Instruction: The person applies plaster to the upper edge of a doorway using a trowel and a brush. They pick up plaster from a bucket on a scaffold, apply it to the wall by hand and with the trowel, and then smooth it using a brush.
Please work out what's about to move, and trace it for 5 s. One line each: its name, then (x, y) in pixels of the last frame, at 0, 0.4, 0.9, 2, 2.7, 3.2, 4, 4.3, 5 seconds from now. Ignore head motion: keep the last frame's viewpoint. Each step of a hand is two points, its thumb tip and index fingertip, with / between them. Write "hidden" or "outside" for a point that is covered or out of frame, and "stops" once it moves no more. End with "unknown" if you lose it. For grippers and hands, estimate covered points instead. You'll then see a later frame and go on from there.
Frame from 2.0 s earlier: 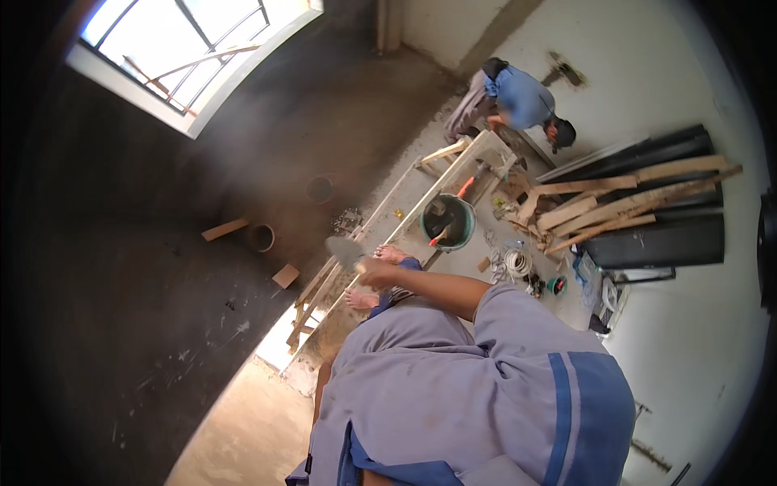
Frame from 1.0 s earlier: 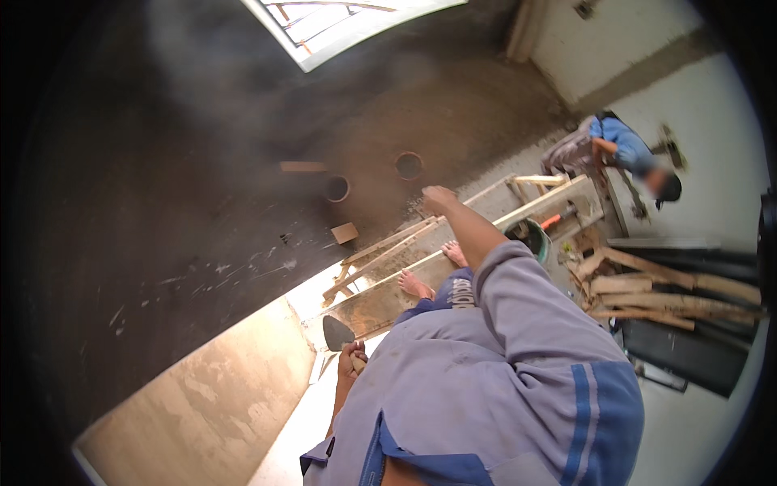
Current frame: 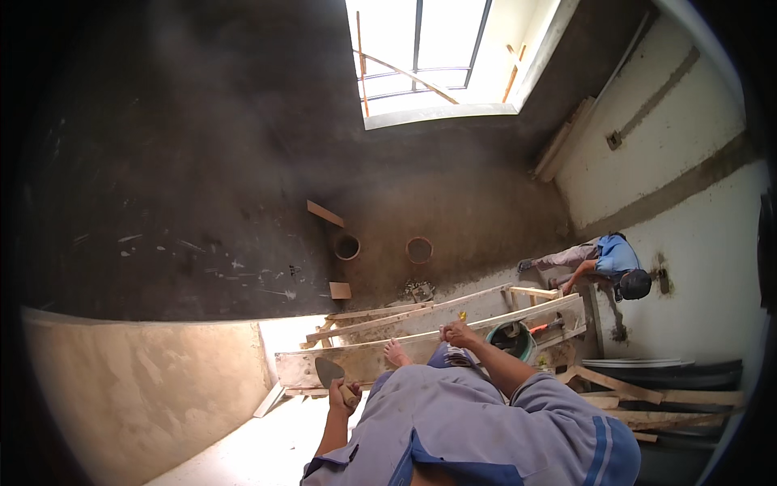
pointed trowel with wooden handle: (335, 379) (361, 383) (405, 399) (428, 394) (429, 384) (427, 382) (432, 381) (434, 394) (429, 406)
orange plaster bucket: (419, 250) (419, 250) (419, 250) (419, 250) (419, 250) (419, 250) (432, 289) (408, 331) (355, 371)
left hand: (339, 379)/(348, 383) (366, 383)/(378, 385) (411, 392)/(419, 391) (443, 388)/(448, 396) (451, 380)/(454, 387) (454, 381)/(452, 388) (461, 380)/(460, 384) (460, 383)/(459, 387) (454, 393)/(450, 397)
right hand: (443, 336)/(442, 336) (471, 332)/(469, 334) (491, 331)/(488, 333) (469, 349)/(468, 350) (466, 322)/(469, 321) (446, 296)/(448, 298) (429, 306)/(429, 303) (397, 351)/(400, 345) (349, 388)/(345, 388)

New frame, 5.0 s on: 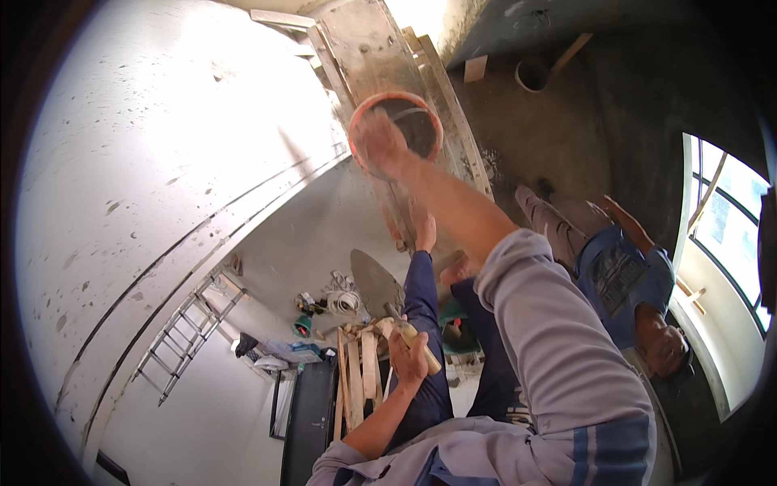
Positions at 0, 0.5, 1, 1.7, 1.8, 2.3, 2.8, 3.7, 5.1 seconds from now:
pointed trowel with wooden handle: (388, 306) (402, 238) (409, 156) (421, 181) (419, 184) (412, 169) stops
left hand: (419, 336)/(405, 320) (436, 265)/(439, 255) (443, 339)/(433, 325) (430, 331)/(423, 320) (429, 331)/(421, 320) (408, 327)/(402, 314) (412, 344)/(408, 305) (426, 346)/(426, 296) (395, 324)/(433, 281)
right hand: (370, 142)/(367, 133) (432, 249)/(432, 234) (409, 177)/(414, 173) (417, 214)/(426, 196) (408, 204)/(416, 189) (408, 218)/(413, 212) (507, 378)/(506, 377) (439, 359)/(436, 349) (437, 321)/(435, 320)

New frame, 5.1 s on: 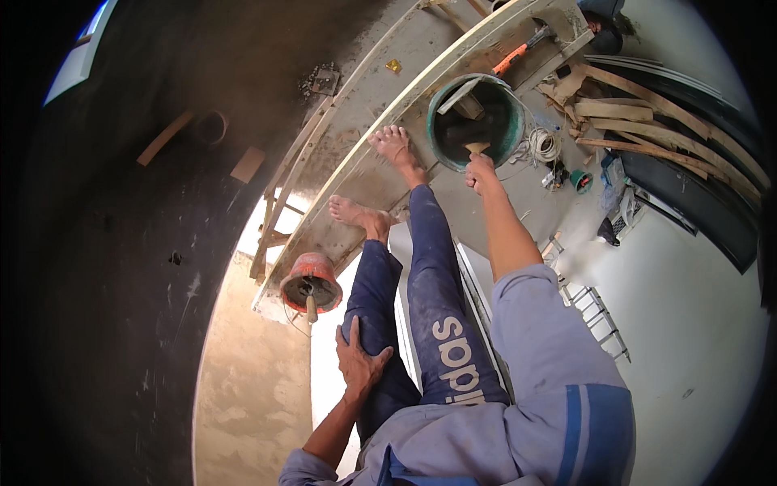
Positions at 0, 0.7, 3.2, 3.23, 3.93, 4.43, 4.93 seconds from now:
wide paintbrush with wooden handle: (477, 149) (295, 291) (254, 327) (259, 328) (250, 298) (463, 154) (482, 132)
left hand: (390, 353)/(352, 321) (415, 328)/(385, 314) (410, 322)/(391, 311) (411, 322)/(392, 310) (408, 323)/(390, 313) (395, 327)/(378, 314) (399, 321)/(382, 309)
right hand: (468, 156)/(466, 159) (356, 275)/(343, 264) (295, 296)/(283, 293) (297, 297)/(287, 293) (294, 278)/(289, 272) (484, 162)/(489, 158) (513, 142)/(510, 134)

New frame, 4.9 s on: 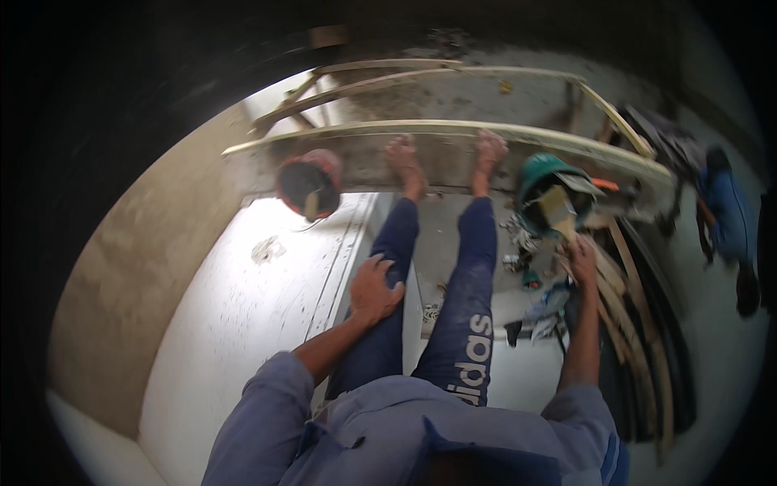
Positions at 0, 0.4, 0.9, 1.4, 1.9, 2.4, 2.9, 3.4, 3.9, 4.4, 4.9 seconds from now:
wide paintbrush with wooden handle: (560, 214) (417, 112) (270, 184) (296, 152) (533, 214) (546, 210) (329, 144) (281, 175) (500, 183) (547, 206) hidden
left hand: (396, 285)/(386, 264) (397, 286)/(385, 266) (408, 292)/(395, 273) (409, 290)/(396, 270) (393, 288)/(385, 269) (391, 288)/(383, 268) (399, 290)/(389, 272) (406, 293)/(395, 273) (398, 292)/(390, 272) (413, 290)/(403, 270) (449, 300)/(425, 279)
right hand: (567, 236)/(566, 229) (465, 149)/(459, 131) (296, 189)/(298, 184) (332, 166)/(335, 159) (545, 231)/(547, 231) (558, 236)/(554, 232) (371, 180)/(369, 164) (313, 194)/(314, 187) (508, 225)/(510, 216) (527, 224)/(536, 217) (339, 173)/(350, 170)

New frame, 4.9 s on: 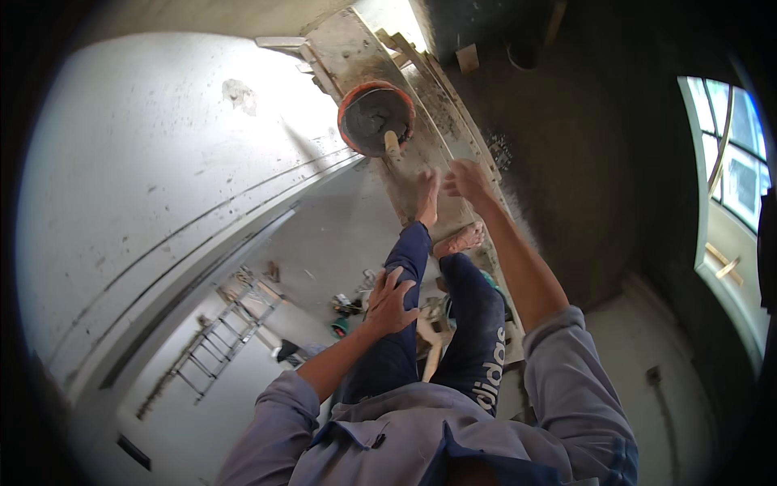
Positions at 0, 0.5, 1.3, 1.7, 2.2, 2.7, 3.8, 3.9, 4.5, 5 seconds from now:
pointed trowel with wooden handle: (390, 137) (398, 127) (366, 132) (382, 125) (393, 124) (377, 133) (391, 125) (394, 122) (393, 127) (384, 133)
orange plaster bucket: (375, 118) (375, 118) (375, 118) (375, 118) (375, 118) (375, 118) (366, 125) (364, 123) (358, 128) (353, 134)
left hand: (415, 310)/(410, 282) (432, 311)/(420, 285) (439, 294)/(425, 277) (459, 291)/(444, 276) (460, 290)/(448, 277) (417, 229)/(406, 227) (352, 146)/(354, 141) (353, 144)/(353, 138) (360, 159)/(355, 155) (369, 167)/(365, 167)
right hand: (451, 166)/(448, 169) (399, 130)/(405, 141) (392, 141)/(393, 133) (401, 132)/(406, 126) (411, 143)/(412, 135) (404, 141)/(401, 130) (408, 131)/(414, 130) (412, 135)/(416, 131) (423, 154)/(419, 129) (405, 148)/(411, 133)

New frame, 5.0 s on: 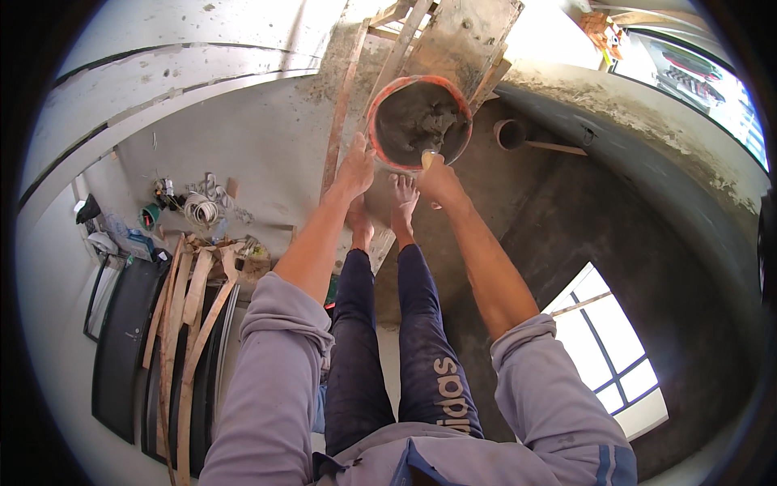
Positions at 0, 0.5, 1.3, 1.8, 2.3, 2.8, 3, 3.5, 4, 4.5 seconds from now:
pointed trowel with wooden handle: (431, 146) (430, 157) (444, 155) (435, 142) (441, 139) (445, 143) (428, 132) (438, 157) (452, 166) (449, 157)
orange plaster bucket: (419, 124) (415, 118) (402, 134) stops
left hand: (371, 147)/(358, 134) (369, 152)/(358, 139) (374, 353)/(362, 324) (378, 342)/(367, 321) stops
right hand: (425, 173)/(438, 160) (422, 198)/(440, 169) (440, 190)/(455, 175) (438, 167)/(448, 154) (441, 166)/(450, 162) (447, 142)/(446, 150) (427, 132)/(426, 149) (438, 179)/(444, 176) (460, 190)/(461, 199) (454, 195)/(463, 172)

